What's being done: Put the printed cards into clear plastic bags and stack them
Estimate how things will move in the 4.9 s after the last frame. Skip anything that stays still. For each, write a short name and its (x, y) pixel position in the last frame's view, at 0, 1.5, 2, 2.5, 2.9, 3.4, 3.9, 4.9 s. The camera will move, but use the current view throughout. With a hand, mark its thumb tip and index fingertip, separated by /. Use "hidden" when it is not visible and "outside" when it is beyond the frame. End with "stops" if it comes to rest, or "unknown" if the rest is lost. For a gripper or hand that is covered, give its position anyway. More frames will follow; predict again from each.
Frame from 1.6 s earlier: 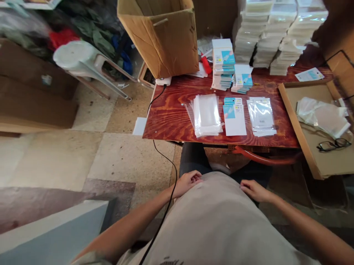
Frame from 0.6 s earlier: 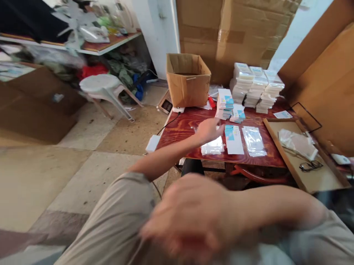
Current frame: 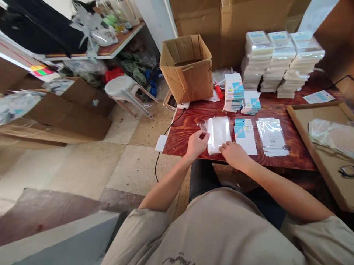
open cardboard box: (187, 68) (188, 75) (191, 78) stops
clear plastic bag: (218, 133) (216, 140) (219, 141) (211, 132) (209, 131) (209, 131) (209, 135) (222, 143)
blue and white printed card: (245, 139) (245, 139) (245, 139) (245, 138) (245, 138) (245, 139) (242, 157) (235, 157)
left hand: (209, 135)/(209, 138) (214, 137)/(210, 141) (222, 135)/(222, 136) (220, 130)/(220, 132) (218, 130)/(219, 131) (218, 132)/(219, 134) (217, 130)/(219, 131) (227, 141)/(227, 144)
right hand: (225, 151)/(222, 152) (193, 110)/(186, 103) (228, 145)/(228, 152) (245, 154)/(243, 151) (247, 156)/(246, 154) (249, 155)/(246, 156) (261, 154)/(258, 158) (244, 164)/(240, 158)

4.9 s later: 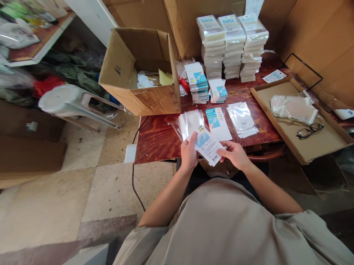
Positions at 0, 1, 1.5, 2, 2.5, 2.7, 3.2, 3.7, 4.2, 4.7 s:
clear plastic bag: (191, 135) (214, 119) (242, 116) stops
blue and white printed card: (208, 146) (215, 118) (242, 116) stops
clear plastic bag: hidden hidden (194, 127) (193, 126) (193, 126) (192, 123) (193, 126) (186, 118) (183, 115) (177, 117)
blue and white printed card: hidden hidden (220, 127) (217, 127) (229, 117) (225, 119) (222, 121) (222, 119) (221, 129) (220, 129)
left hand: (197, 132)/(200, 135) (212, 114)/(210, 119) (194, 130)/(186, 130) (186, 126)/(188, 129) (186, 125)/(188, 123) (184, 123)/(185, 121) (190, 124)/(187, 119) (194, 115)/(192, 118) (197, 115)/(196, 122) (194, 117)/(195, 125)
right hand: (216, 150)/(214, 146) (226, 123)/(228, 120) (230, 125)/(232, 121) (227, 139)/(225, 140) (238, 125)/(236, 133) (233, 127)/(231, 132) (232, 126)/(230, 131) (235, 125)/(231, 131) (232, 130)/(231, 141) (233, 130)/(230, 137)

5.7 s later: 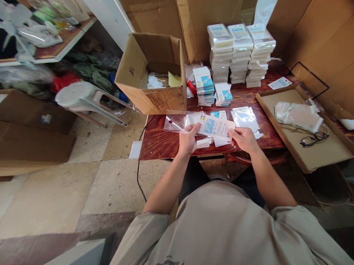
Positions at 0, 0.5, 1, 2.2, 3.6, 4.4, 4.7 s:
clear plastic bag: (183, 122) (182, 113) (183, 119) (203, 130) (244, 121) stops
blue and white printed card: (216, 127) (211, 123) (211, 127) (205, 130) (244, 121) stops
clear plastic bag: hidden hidden hidden hidden (193, 122) (194, 123) (201, 128)
left hand: (201, 122)/(199, 127) (197, 121)/(198, 122) (197, 121)/(198, 125) (205, 129)/(203, 126) (199, 118)/(197, 126) (214, 126)/(212, 126) (213, 130)/(212, 128)
right hand: (227, 130)/(229, 139) (218, 133)/(222, 143) (220, 135)/(223, 142) (214, 139)/(218, 142) (228, 146)/(228, 149) (229, 132)/(228, 133) (224, 141)/(224, 141)

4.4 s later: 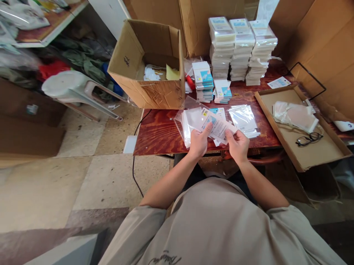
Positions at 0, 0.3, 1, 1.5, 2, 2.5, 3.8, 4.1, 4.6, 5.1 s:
clear plastic bag: (192, 119) (200, 124) (224, 124) (243, 120) stops
blue and white printed card: (217, 126) (215, 132) (223, 122) (243, 120) stops
clear plastic bag: hidden hidden hidden (195, 125) (189, 119) (189, 120) (184, 117) (183, 116) (195, 120) (206, 122)
blue and white printed card: hidden hidden hidden (220, 129) (219, 127) (220, 118) (218, 130) (214, 127) (206, 125) (205, 119)
left hand: (213, 122)/(211, 123) (212, 127)/(211, 125) (212, 122)/(210, 124) (191, 126)/(186, 127) (185, 121)/(185, 124) (185, 117)/(184, 119) (198, 115)/(195, 122) (201, 116)/(197, 122) (206, 120)/(204, 118) (218, 130)/(215, 130)
right hand: (228, 129)/(226, 130) (222, 138)/(222, 138) (234, 131)/(237, 132) (229, 133)/(232, 125) (225, 142)/(224, 144) (229, 122)/(231, 125) (229, 126)/(230, 133) (223, 131)/(225, 135) (220, 132)/(219, 122) (216, 133)/(219, 135)

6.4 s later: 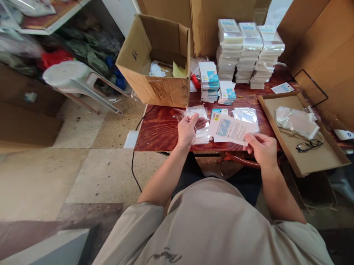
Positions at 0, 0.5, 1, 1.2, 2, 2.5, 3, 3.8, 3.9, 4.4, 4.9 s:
clear plastic bag: (191, 119) (197, 118) (201, 122) (203, 124) (247, 123) stops
blue and white printed card: (232, 130) (224, 131) (215, 130) (212, 129) (247, 123) stops
clear plastic bag: hidden hidden hidden hidden (197, 123) (197, 123) (191, 123) (192, 121) (191, 117) (200, 122) (214, 125)
blue and white printed card: hidden hidden hidden hidden (221, 127) (221, 126) (222, 134) (209, 129) (206, 125) (205, 124) (213, 122)
left hand: (199, 111)/(196, 120) (213, 127)/(210, 129) (206, 125)/(206, 126) (199, 121)/(197, 124) (199, 129)/(188, 123) (195, 122)/(194, 126) (200, 115)/(194, 124) (211, 132)/(210, 133) (209, 131)/(208, 131) (215, 135)/(214, 140) (220, 138)/(216, 144)
right hand: (244, 134)/(242, 141) (232, 136)/(231, 142) (220, 135)/(224, 141) (220, 138)/(219, 142) (254, 129)/(263, 128) (222, 141)/(220, 142) (239, 133)/(240, 139) (225, 134)/(225, 138) (220, 139)/(219, 134) (214, 135)/(219, 140) (225, 129)/(226, 130)

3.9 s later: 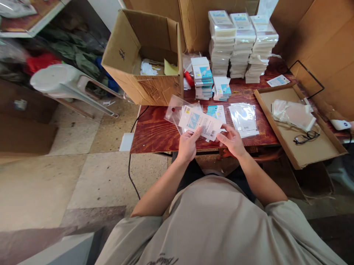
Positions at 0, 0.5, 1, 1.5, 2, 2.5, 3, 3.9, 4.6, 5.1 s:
clear plastic bag: (185, 116) (194, 120) (208, 123) (244, 117) (243, 116) (243, 116) (243, 116) hidden hidden hidden
blue and white printed card: (201, 123) (199, 122) (207, 120) (244, 117) (243, 116) (243, 116) (243, 116) hidden hidden hidden
clear plastic bag: hidden hidden hidden (193, 122) (187, 121) (183, 119) (185, 113) (236, 108) (244, 119) (244, 119)
blue and white printed card: hidden hidden hidden (218, 124) (224, 115) (218, 126) (208, 124) (235, 107) (244, 119) (244, 119)
left hand: (204, 129)/(204, 129) (211, 133)/(211, 138) (217, 136)/(212, 142) (190, 125)/(184, 125) (189, 114)/(183, 117) (196, 117)/(191, 122) (205, 127)/(205, 128) (201, 124)/(194, 122) (189, 123)/(186, 127) (201, 121)/(200, 120)
right hand: (216, 136)/(215, 132) (210, 133)/(216, 138) (221, 126)/(222, 127) (224, 130)/(226, 123) (234, 121)/(233, 123) (230, 123)/(232, 128) (225, 135)/(220, 129) (241, 118)/(243, 123) (217, 139)/(217, 136) (222, 137)/(219, 136)

